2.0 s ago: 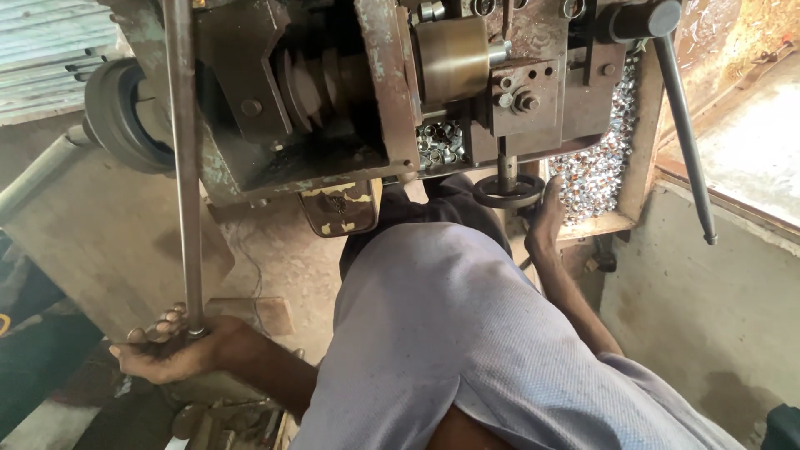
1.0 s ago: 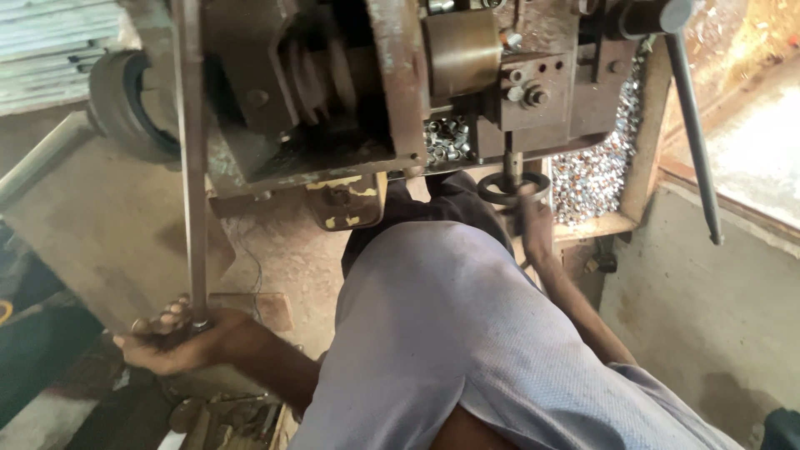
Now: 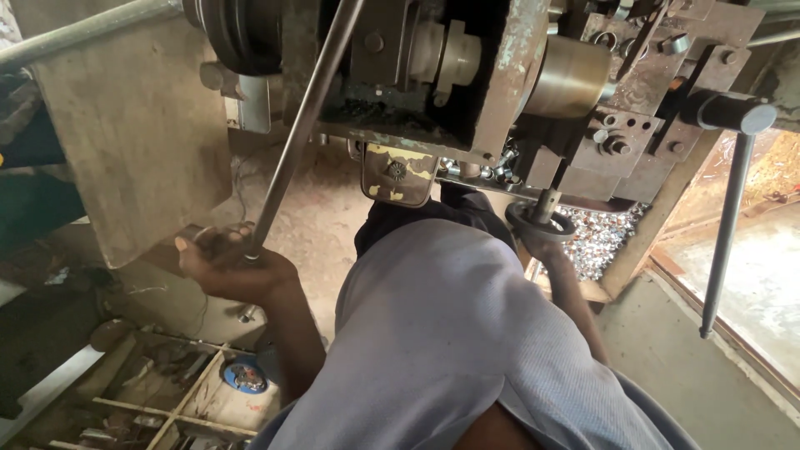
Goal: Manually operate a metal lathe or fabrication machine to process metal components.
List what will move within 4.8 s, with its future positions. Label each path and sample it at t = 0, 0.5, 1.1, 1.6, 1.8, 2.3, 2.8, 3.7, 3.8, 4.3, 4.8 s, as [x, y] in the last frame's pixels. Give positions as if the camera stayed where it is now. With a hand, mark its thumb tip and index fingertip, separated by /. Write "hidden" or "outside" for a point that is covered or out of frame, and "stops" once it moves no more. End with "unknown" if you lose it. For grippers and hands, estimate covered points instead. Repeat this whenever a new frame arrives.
long steel lever: [306, 119] [296, 105] [294, 94] [273, 101] [276, 98] [282, 98] [280, 95] [299, 108] [286, 110] [259, 111] [265, 103]
black handwheel: [540, 221] [548, 225] [543, 231] [529, 240] [532, 240] [539, 245] [527, 241] stops
left hand: [178, 254]/[209, 235] [139, 246]/[171, 233] [181, 228]/[144, 231] [209, 249]/[142, 267] [202, 246]/[149, 261] [205, 244]/[152, 256] [203, 243]/[155, 259] [239, 255]/[186, 266] [184, 268]/[187, 262] [141, 271]/[121, 254] [158, 263]/[140, 254]
right hand: [514, 224]/[511, 216] [516, 225]/[512, 222] [535, 239]/[529, 239] [593, 242]/[550, 252] [595, 243]/[551, 245] [541, 243]/[527, 241] [507, 260]/[497, 253] [501, 245]/[501, 238] [501, 250]/[500, 239] [540, 264]/[530, 259] [541, 269]/[531, 262]

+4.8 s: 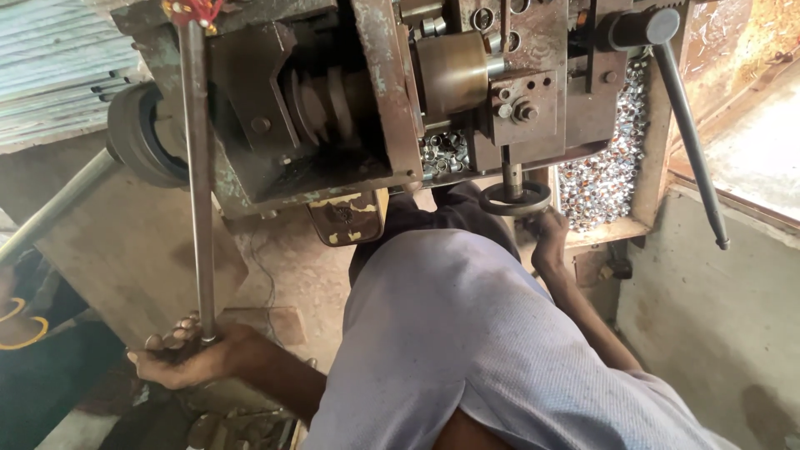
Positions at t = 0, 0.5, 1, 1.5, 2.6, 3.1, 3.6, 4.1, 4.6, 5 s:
left hand: [160, 348]/[144, 346] [176, 325]/[138, 350] [149, 362]/[145, 334] [151, 353]/[138, 340] [136, 366]/[139, 338] [142, 364]/[142, 336] [146, 363]/[153, 339] [162, 362]/[144, 350] [193, 329]/[155, 355] [177, 365]/[159, 343]
right hand: [532, 221]/[521, 216] [586, 195]/[536, 196] [589, 192]/[537, 191] [492, 206]/[487, 208] [519, 217]/[510, 212] [551, 187]/[529, 197] [578, 174]/[540, 177] [492, 202]/[495, 193] [491, 213]/[493, 212] [497, 209]/[494, 201]

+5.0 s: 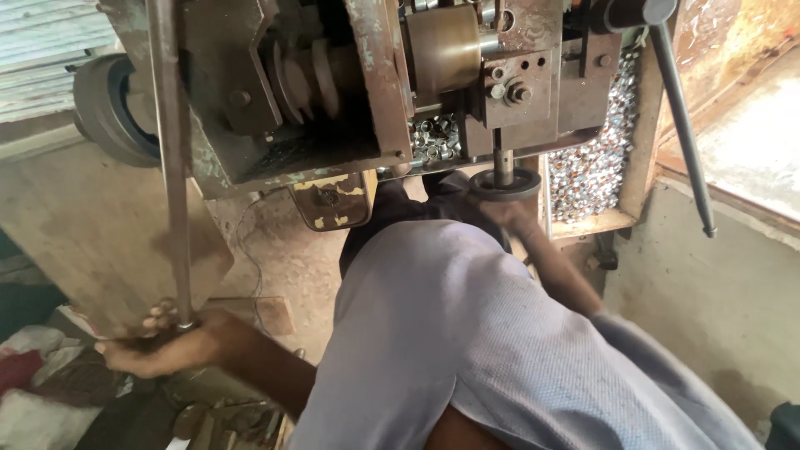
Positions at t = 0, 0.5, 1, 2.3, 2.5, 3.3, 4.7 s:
long steel lever: [172, 156] [178, 160] [178, 157] [192, 165] [186, 161] [175, 156] [170, 159]
left hand: [142, 354]/[122, 332] [146, 318]/[104, 347] [155, 307]/[106, 340] [153, 325]/[138, 333] [124, 346]/[122, 331] [131, 324]/[104, 334] [121, 339]/[113, 332]
right hand: [480, 202]/[478, 193] [486, 198]/[480, 197] [564, 170]/[529, 186] [489, 200]/[482, 193] [473, 194]/[469, 196] [548, 173]/[517, 180] [483, 217]/[477, 217]

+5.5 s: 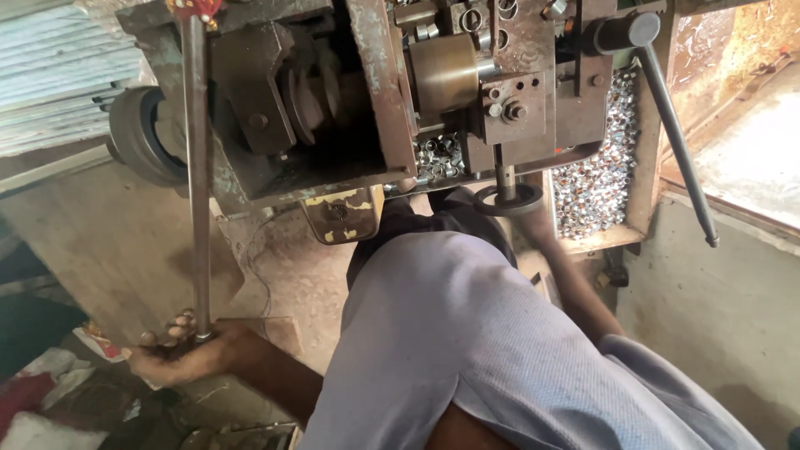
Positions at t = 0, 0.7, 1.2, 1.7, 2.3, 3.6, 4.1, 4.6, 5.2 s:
long steel lever: [199, 175] [205, 175] [206, 177] [210, 171] [211, 168] [208, 180] [208, 180] [218, 170] [207, 176]
black handwheel: [508, 200] [516, 195] [515, 195] [517, 196] [521, 195] [516, 199] [515, 195] [522, 191] [516, 196]
left hand: [165, 337]/[137, 344] [178, 322]/[143, 345] [180, 322]/[144, 351] [183, 322]/[149, 346] [185, 330]/[147, 351] [167, 355]/[146, 350] [191, 322]/[148, 354] [190, 325]/[156, 346] [179, 331]/[146, 350]
right hand: [506, 208]/[504, 198] [575, 176]/[539, 199] [512, 196]/[509, 201] [504, 220]/[503, 224] [514, 217]/[517, 205] [571, 185]/[537, 212] [538, 215]/[525, 212] [498, 209]/[492, 193] [507, 207]/[502, 207]

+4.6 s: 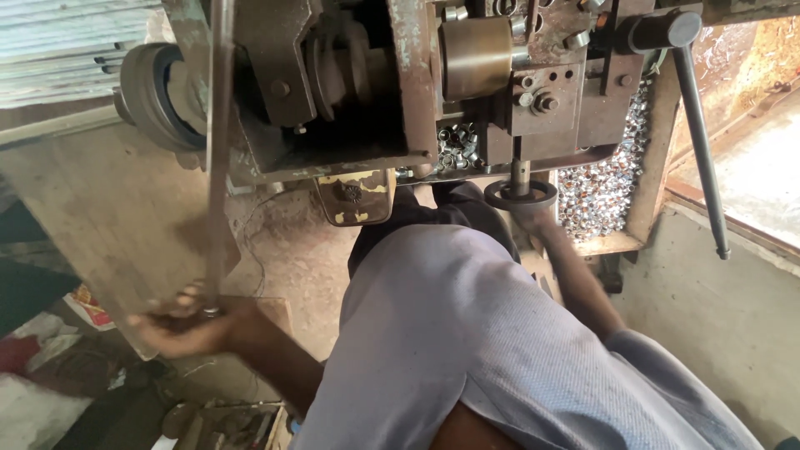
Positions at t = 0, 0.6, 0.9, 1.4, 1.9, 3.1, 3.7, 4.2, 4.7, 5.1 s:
left hand: [177, 303]/[139, 323] [164, 309]/[129, 326] [152, 325]/[135, 318] [162, 309]/[131, 320] [125, 340]/[142, 320] [129, 337]/[138, 319] [163, 305]/[134, 322] [141, 339]/[146, 315] [142, 342]/[142, 319] [180, 306]/[137, 336]
right hand: [495, 211]/[491, 195] [506, 210]/[499, 210] [574, 192]/[535, 197] [577, 189]/[533, 198] [504, 214]/[500, 212] [493, 224]/[491, 221] [575, 190]/[545, 216] [535, 203]/[517, 219] [501, 226]/[494, 217] [493, 212]/[489, 204]

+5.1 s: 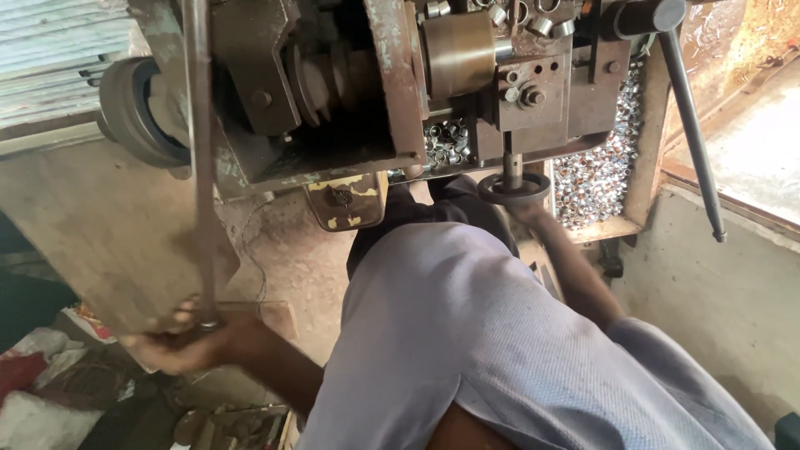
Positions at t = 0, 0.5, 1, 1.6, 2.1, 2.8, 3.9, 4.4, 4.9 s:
left hand: [178, 310]/[137, 342] [136, 333]/[141, 325] [135, 343]/[144, 318] [146, 335]/[136, 325] [159, 319]/[127, 340] [135, 334]/[131, 324] [138, 339]/[130, 326] [128, 350]/[135, 325] [165, 333]/[166, 327]
right hand: [492, 199]/[489, 190] [491, 206]/[487, 202] [578, 173]/[545, 192] [513, 185]/[505, 186] [488, 207]/[483, 202] [523, 200]/[517, 189] [568, 172]/[525, 177] [517, 195]/[509, 194] [500, 197]/[490, 187]

